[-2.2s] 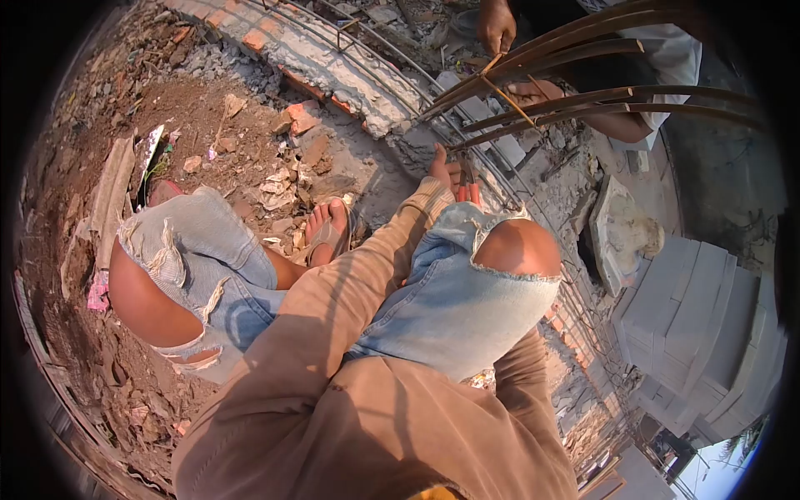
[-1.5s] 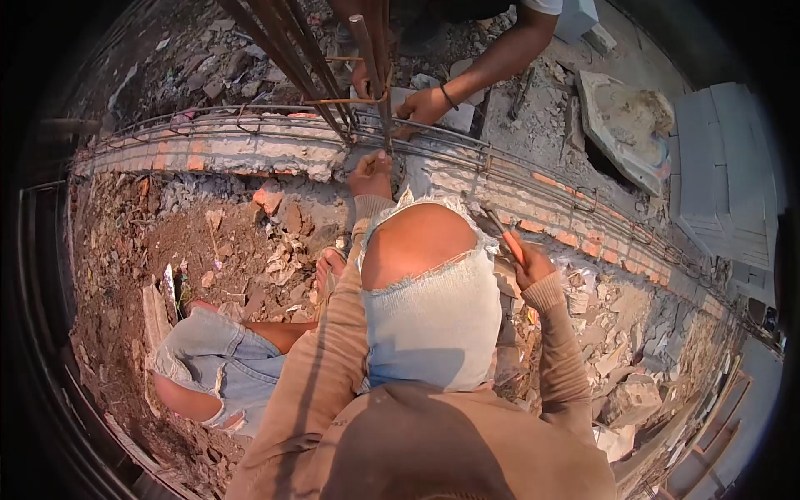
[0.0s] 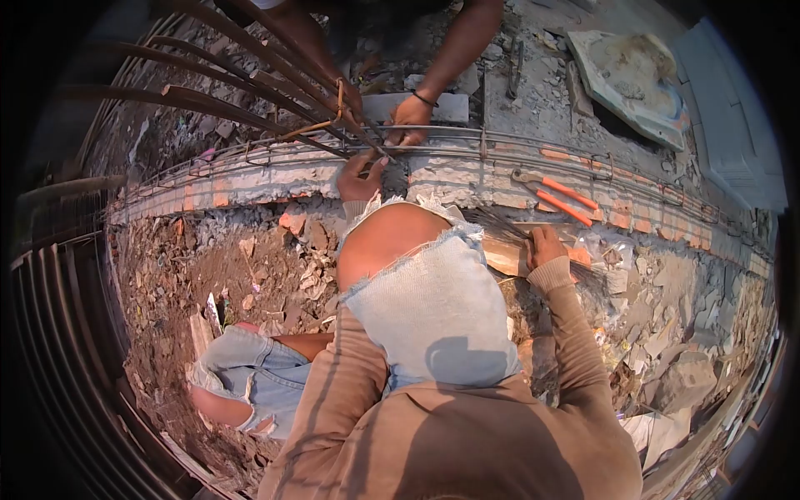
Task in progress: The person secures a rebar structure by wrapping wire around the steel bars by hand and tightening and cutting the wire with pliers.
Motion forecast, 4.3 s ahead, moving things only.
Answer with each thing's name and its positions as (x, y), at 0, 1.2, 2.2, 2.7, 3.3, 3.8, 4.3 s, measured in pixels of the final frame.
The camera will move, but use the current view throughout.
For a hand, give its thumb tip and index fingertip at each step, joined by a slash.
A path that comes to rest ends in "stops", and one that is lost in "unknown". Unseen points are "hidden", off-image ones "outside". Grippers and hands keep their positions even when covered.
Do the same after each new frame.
short piece of thin tie wire: hidden hidden (219, 230) (230, 273) (263, 288) (325, 95) (364, 100)
left hand: (383, 161)/(373, 152) (338, 147)/(356, 161) (140, 252)/(152, 229) (143, 280)/(140, 244) (130, 315)/(104, 287) (208, 154)/(212, 110) (274, 83)/(306, 62)
right hand: (534, 250)/(534, 236) (443, 171)/(443, 167) (260, 250)/(213, 240) (275, 294)/(232, 279) (278, 286)/(277, 283) (387, 131)/(369, 108) (419, 127)/(402, 115)

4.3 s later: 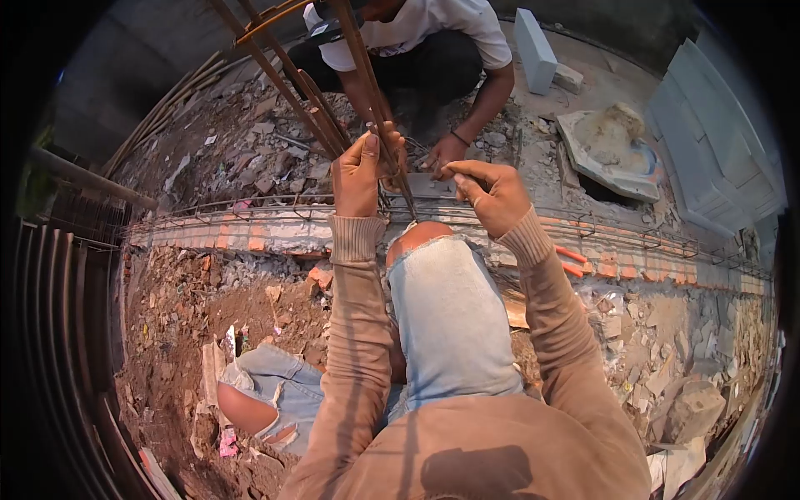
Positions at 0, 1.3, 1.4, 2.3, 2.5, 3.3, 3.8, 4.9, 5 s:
short piece of thin tie wire: (425, 159) (372, 153) (371, 152) (341, 125) (330, 174) (372, 124) (387, 132) (331, 147) (322, 151)
left hand: (373, 136)/(388, 129) (335, 121)/(339, 132) (338, 119)/(337, 136) (303, 133)/(325, 125) (270, 151)/(277, 133) (339, 120)/(349, 131) (373, 123)/(384, 131) (305, 128)/(331, 131) (298, 130)/(323, 131)
right hand: (458, 179)/(447, 172) (403, 174)/(390, 156) (402, 172)/(390, 154) (390, 151)/(372, 128) (385, 187)/(365, 168) (423, 151)/(402, 116) (414, 162)/(403, 120) (353, 168)/(345, 162) (343, 173)/(336, 168)

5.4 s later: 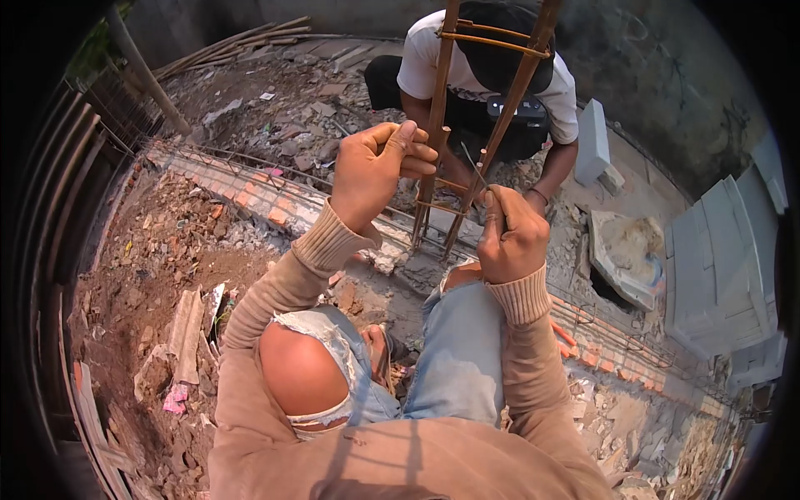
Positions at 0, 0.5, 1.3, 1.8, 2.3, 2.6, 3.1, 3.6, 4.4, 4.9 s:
short piece of thin tie wire: (472, 166) (439, 132) (427, 144) (439, 145) (441, 142) (441, 142) (440, 142) (436, 148) (438, 145) (442, 151)
left hand: (413, 126)/(424, 138) (416, 138)/(433, 123) (420, 127)/(427, 125) (428, 138)/(431, 141) (432, 141)/(443, 125) (436, 143)/(448, 132) (441, 148)/(440, 136) (442, 149)/(431, 138) (437, 147)/(437, 136) (435, 143)/(445, 143)
right hand: (491, 201)/(490, 188) (466, 156)/(468, 147) (423, 163)/(434, 164) (444, 174)/(452, 166) (452, 168)/(449, 155) (451, 167)/(451, 159) (454, 159)/(457, 147) (451, 151)/(453, 153) (449, 145)/(450, 154) (452, 161)/(448, 174)

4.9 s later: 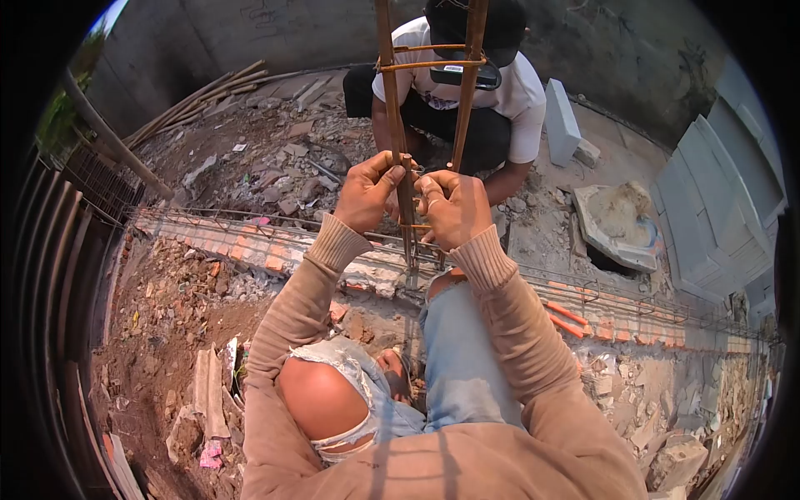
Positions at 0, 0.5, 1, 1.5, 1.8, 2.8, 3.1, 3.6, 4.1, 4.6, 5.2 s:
orange-handled pliers: (562, 317) (562, 317) (546, 311) (496, 238) (440, 194) (442, 187) (447, 201) (443, 201) (432, 199) (433, 197) (451, 214)
right hand: (421, 182)/(421, 194) (571, 314)/(588, 305) (564, 327)/(569, 314) (563, 248)/(561, 212) (535, 207)/(526, 160) (526, 194)/(526, 176) (526, 231)/(515, 221) (533, 235)/(523, 236) (536, 234)/(512, 232) (530, 215)/(510, 213) (486, 265)/(500, 256)

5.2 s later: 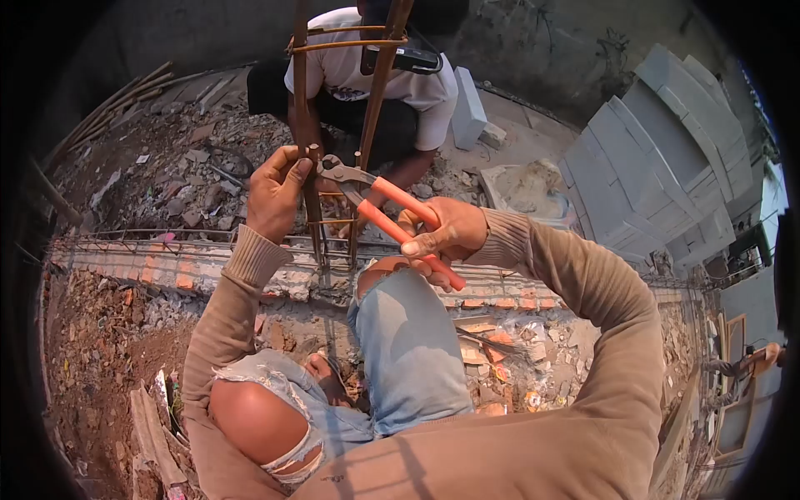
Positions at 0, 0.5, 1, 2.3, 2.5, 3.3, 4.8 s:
orange-handled pliers: (375, 200) (421, 169) (375, 198) (377, 198) (382, 185) (378, 196) (368, 197)
left hand: (304, 162)/(310, 157) (292, 160)/(303, 156) (305, 162)/(314, 156) (299, 157)/(328, 164) (293, 152)/(327, 163) (291, 150)/(323, 170) (299, 161)/(322, 176)
right hand: (407, 253)/(420, 242) (433, 237)/(458, 159) (407, 220)/(417, 251) (411, 258)/(420, 247) (434, 243)/(406, 189) (412, 244)/(405, 232) (392, 211)/(372, 205)

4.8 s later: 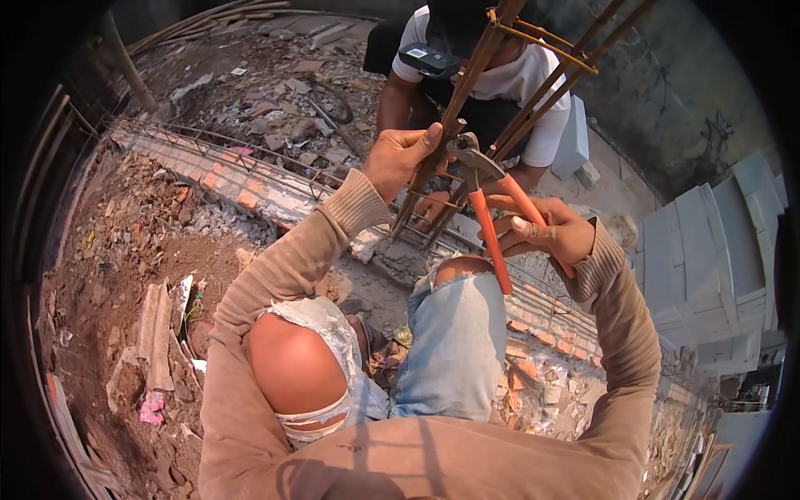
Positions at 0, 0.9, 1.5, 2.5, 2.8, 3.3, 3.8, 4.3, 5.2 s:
left hand: (438, 129)/(450, 153) (437, 124)/(451, 151) (437, 124)/(454, 147) (441, 135)/(449, 141) (446, 132)/(454, 142) (449, 133)/(455, 143) (447, 135)/(454, 146) (447, 131)/(456, 145) (446, 132)/(458, 131)
right hand: (516, 218)/(491, 203) (505, 229)/(484, 197) (489, 226)/(474, 207) (505, 258)/(501, 257) (517, 251)/(520, 191) (553, 243)/(539, 229) (516, 245)/(498, 240) (502, 251)/(483, 240) (502, 262)/(484, 224)

